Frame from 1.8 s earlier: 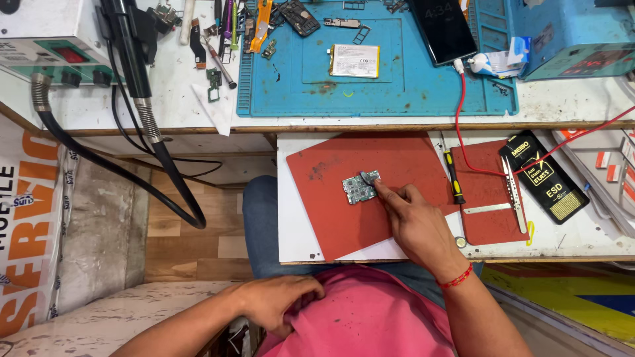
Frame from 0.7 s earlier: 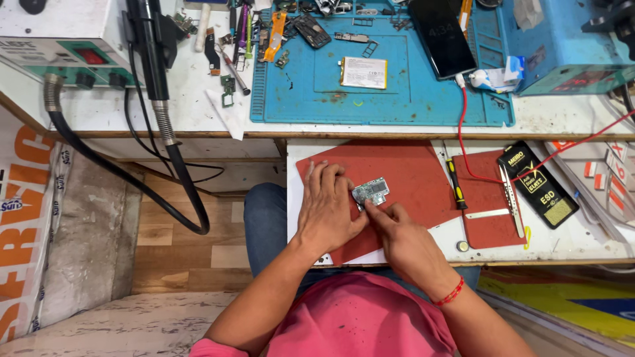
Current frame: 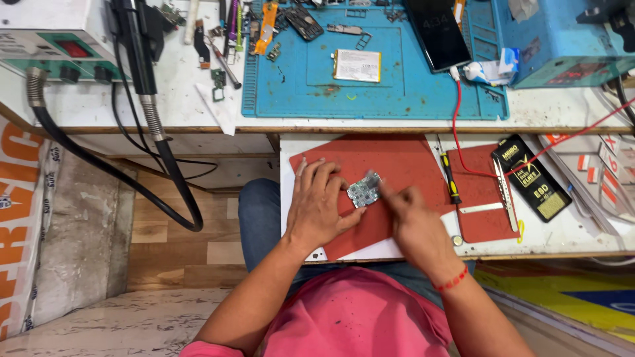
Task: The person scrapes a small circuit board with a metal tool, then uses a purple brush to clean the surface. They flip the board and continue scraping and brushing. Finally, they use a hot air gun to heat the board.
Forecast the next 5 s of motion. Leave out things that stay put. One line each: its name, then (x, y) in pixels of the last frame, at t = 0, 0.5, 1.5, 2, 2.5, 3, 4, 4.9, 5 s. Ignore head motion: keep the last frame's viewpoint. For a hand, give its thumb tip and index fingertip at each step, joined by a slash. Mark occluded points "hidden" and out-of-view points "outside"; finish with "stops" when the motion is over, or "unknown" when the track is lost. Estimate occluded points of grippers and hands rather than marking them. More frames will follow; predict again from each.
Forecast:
purple toothbrush: (381, 185) (379, 186) (379, 183) (382, 180) (382, 179) (381, 181) (377, 188) (375, 192) (370, 194)

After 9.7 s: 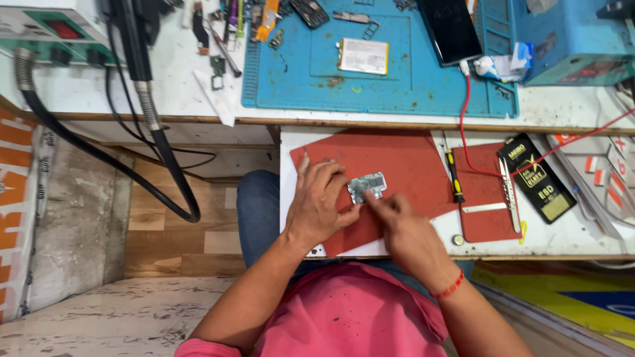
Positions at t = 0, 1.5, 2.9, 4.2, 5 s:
purple toothbrush: (366, 194) (367, 194) (365, 194) (377, 186) (386, 182)
right hand: (392, 220)/(370, 190) (389, 219)/(366, 189) (396, 221)/(369, 191) (399, 216)/(380, 182) (404, 210)/(388, 173)

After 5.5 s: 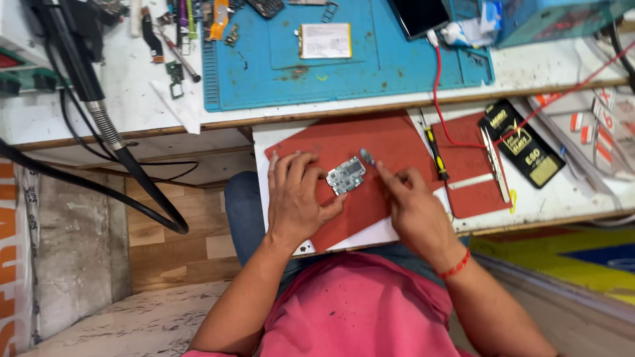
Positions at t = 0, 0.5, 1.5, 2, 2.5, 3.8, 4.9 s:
purple toothbrush: (376, 165) (360, 165) (351, 172) (353, 175) (349, 185) (361, 158) (353, 182)
right hand: (390, 198)/(375, 166) (389, 200)/(365, 169) (379, 201)/(358, 174) (385, 201)/(355, 176) (380, 209)/(349, 182) (391, 187)/(367, 163) (379, 199)/(353, 175)

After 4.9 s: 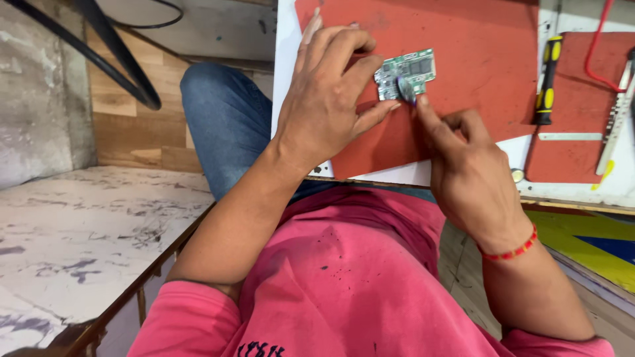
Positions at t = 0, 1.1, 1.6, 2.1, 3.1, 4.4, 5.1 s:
small green circuit board: (405, 74) (402, 82) (405, 80) (405, 76) (400, 95) (393, 84) (393, 84)
purple toothbrush: (414, 101) (423, 79) (418, 83) (420, 84) (428, 85) (359, 96) (381, 118)
left hand: (388, 110)/(375, 64) (381, 114)/(370, 73) (383, 112)/(370, 73) (389, 110)/(374, 66) (388, 128)/(370, 90) (360, 68)/(386, 74) (373, 133)/(384, 116)
right hand: (444, 136)/(418, 89) (447, 124)/(429, 90) (445, 128)/(422, 87) (448, 134)/(425, 85) (441, 139)/(431, 88) (403, 100)/(417, 55) (427, 72)/(400, 80)

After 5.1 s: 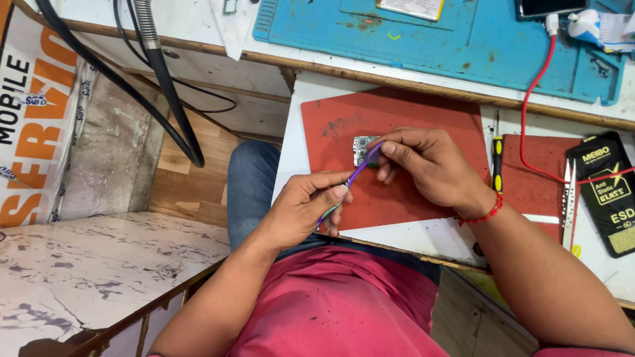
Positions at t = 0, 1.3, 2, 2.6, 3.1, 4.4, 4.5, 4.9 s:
purple toothbrush: (350, 179) (330, 155) (340, 171) (325, 153) (329, 157) (331, 160) (337, 166) (333, 153)
left hand: (342, 192)/(357, 179) (318, 177)/(329, 160) (322, 185)/(336, 167) (317, 177)/(328, 160) (321, 179)/(332, 160) (322, 174)/(333, 153) (323, 179)/(336, 159) (315, 176)/(330, 153)
right hand: (386, 146)/(368, 150) (380, 167)/(381, 137) (381, 167)/(380, 140) (394, 168)/(388, 140) (397, 165)/(393, 140) (385, 166)/(383, 134) stops

